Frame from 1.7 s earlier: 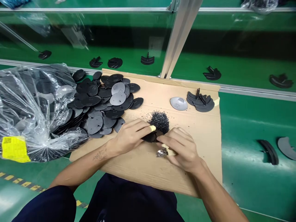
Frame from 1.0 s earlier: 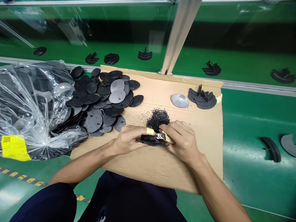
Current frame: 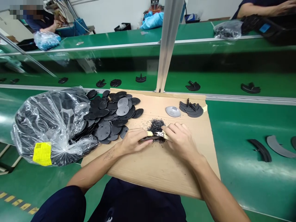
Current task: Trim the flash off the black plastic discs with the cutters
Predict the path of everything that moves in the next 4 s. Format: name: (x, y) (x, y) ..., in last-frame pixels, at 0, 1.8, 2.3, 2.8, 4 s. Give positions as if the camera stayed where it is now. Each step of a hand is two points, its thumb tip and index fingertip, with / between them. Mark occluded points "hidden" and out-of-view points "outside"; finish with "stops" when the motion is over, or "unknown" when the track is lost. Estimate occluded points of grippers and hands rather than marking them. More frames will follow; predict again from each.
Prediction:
yellow-handled cutters: (163, 134) hidden hidden (168, 133) (172, 132)
black plastic disc assembly: (150, 138) (129, 59) (120, 85) stops
black crescent plastic piece: (101, 83) (101, 83) (105, 81) (110, 77) (155, 133)
left hand: (153, 140)/(152, 137) (131, 82)/(132, 82) (111, 74)/(109, 73) (113, 69)/(110, 73) (128, 111)/(128, 112)

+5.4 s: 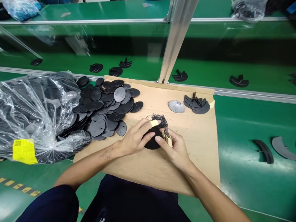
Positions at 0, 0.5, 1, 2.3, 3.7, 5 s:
yellow-handled cutters: (167, 137) (167, 138) (167, 145) (169, 149) (167, 151) (165, 137)
black oval plastic disc: (153, 133) (152, 138) (148, 135) (144, 138) (146, 139) (149, 140)
left hand: (153, 133)/(161, 121) (153, 137)/(164, 127) (155, 139)/(155, 131) (154, 143)/(155, 134) (155, 145)/(157, 136) (156, 140)/(159, 138)
right hand: (155, 135)/(163, 142) (155, 133)/(162, 143) (158, 140)/(155, 141) (159, 143)/(155, 140) (161, 141)/(158, 139) (173, 131)/(167, 131)

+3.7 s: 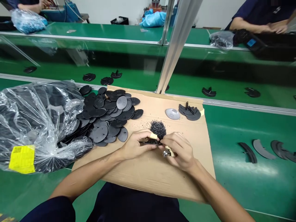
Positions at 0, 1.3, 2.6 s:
yellow-handled cutters: (168, 152) (165, 141) (166, 146)
black crescent plastic piece: (152, 143) (153, 146) (157, 150)
black oval plastic disc: (149, 142) (151, 144) (153, 147)
right hand: (163, 143)/(160, 142) (172, 135)/(166, 135) (165, 139)/(161, 138)

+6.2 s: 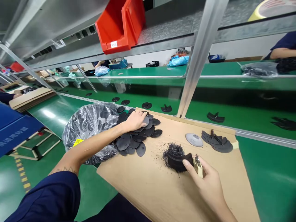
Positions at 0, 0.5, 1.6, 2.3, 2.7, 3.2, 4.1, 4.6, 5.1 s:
yellow-handled cutters: (198, 166) (198, 167) (190, 169) (189, 179) (189, 178) (188, 178) (191, 175) (184, 173) (183, 174)
black crescent plastic piece: (179, 162) (182, 164) (175, 165) (173, 163) (172, 166) (173, 165) (169, 164) (170, 167) (170, 168)
black oval plastic disc: hidden (170, 150) (173, 159) (169, 163) (168, 166) (168, 165) (164, 163) (166, 167) (166, 168)
left hand: (146, 123)/(148, 116) (168, 144)/(173, 137) (175, 160)/(179, 154) (176, 167)/(180, 161) (175, 168)/(178, 163) (175, 167)/(177, 162) (175, 170)/(175, 163) (176, 175)/(175, 168) (176, 176)/(176, 168)
right hand: (183, 155)/(192, 168) (183, 157)/(188, 166) (177, 159)/(180, 167) (182, 171)/(175, 166) (182, 172)/(174, 166) (182, 171)/(175, 166) (178, 169)/(176, 164) (181, 167)/(177, 164) (181, 166)/(178, 167)

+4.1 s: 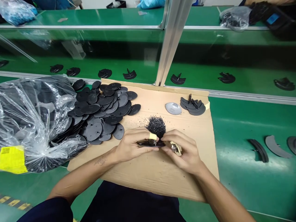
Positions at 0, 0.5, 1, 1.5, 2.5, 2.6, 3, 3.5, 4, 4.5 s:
yellow-handled cutters: (176, 148) (168, 144) (167, 145) (164, 140) (176, 144) (178, 146) (183, 147) (166, 144) (167, 138) (170, 141)
black crescent plastic piece: (153, 144) (153, 145) (154, 144) (156, 145) (155, 141) (154, 140) (156, 141) (160, 149) (158, 147) (153, 138)
black oval plastic disc: (148, 142) (150, 144) (150, 143) (153, 143) (151, 139) (150, 139) (152, 139) (156, 146) (153, 145) (149, 137)
left hand: (159, 147)/(159, 139) (160, 151)/(159, 144) (160, 151)/(160, 143) (158, 144)/(158, 141) (157, 144)/(155, 137) (157, 144)/(155, 137) (152, 138)/(154, 136) (157, 145)/(158, 142) (158, 144)/(159, 141) (159, 138)/(156, 133)
right hand: (162, 144)/(160, 141) (165, 139)/(161, 136) (165, 138)/(161, 139) (172, 135)/(167, 138) (167, 142)/(162, 139) (165, 145)/(161, 141) (169, 141)/(167, 141) (164, 137)/(160, 136) (171, 133)/(166, 134) (165, 139)/(163, 135)

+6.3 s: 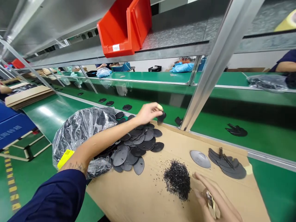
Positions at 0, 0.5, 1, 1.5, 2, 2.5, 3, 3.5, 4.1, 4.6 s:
yellow-handled cutters: (212, 204) (205, 203) (209, 202) (199, 205) (202, 202) (197, 202) (196, 203) (195, 206) outside outside
black crescent plastic piece: (161, 117) (180, 193) (185, 190) (181, 196) (179, 191) (178, 195) (177, 199) (176, 199) (174, 200) (174, 203)
black oval plastic disc: hidden hidden (158, 135) (171, 179) (162, 167) (165, 176) (172, 186) (171, 185) (169, 194) (169, 198)
left hand: (160, 114)/(160, 112) (157, 131)/(157, 132) (158, 135)/(157, 132) (171, 175)/(167, 169) (166, 168)/(162, 155) (167, 176)/(170, 164) (171, 183)/(181, 176) (172, 184)/(173, 181) (177, 202)/(181, 192) (176, 205)/(181, 192)
right hand: (198, 189)/(196, 170) (184, 189)/(188, 195) (189, 188)/(199, 202) (181, 192)/(183, 198) (183, 189)/(190, 200) (181, 188)/(184, 198) (179, 191)/(179, 195) (179, 193)/(178, 195) (184, 206)/(178, 199) (182, 206)/(177, 202)

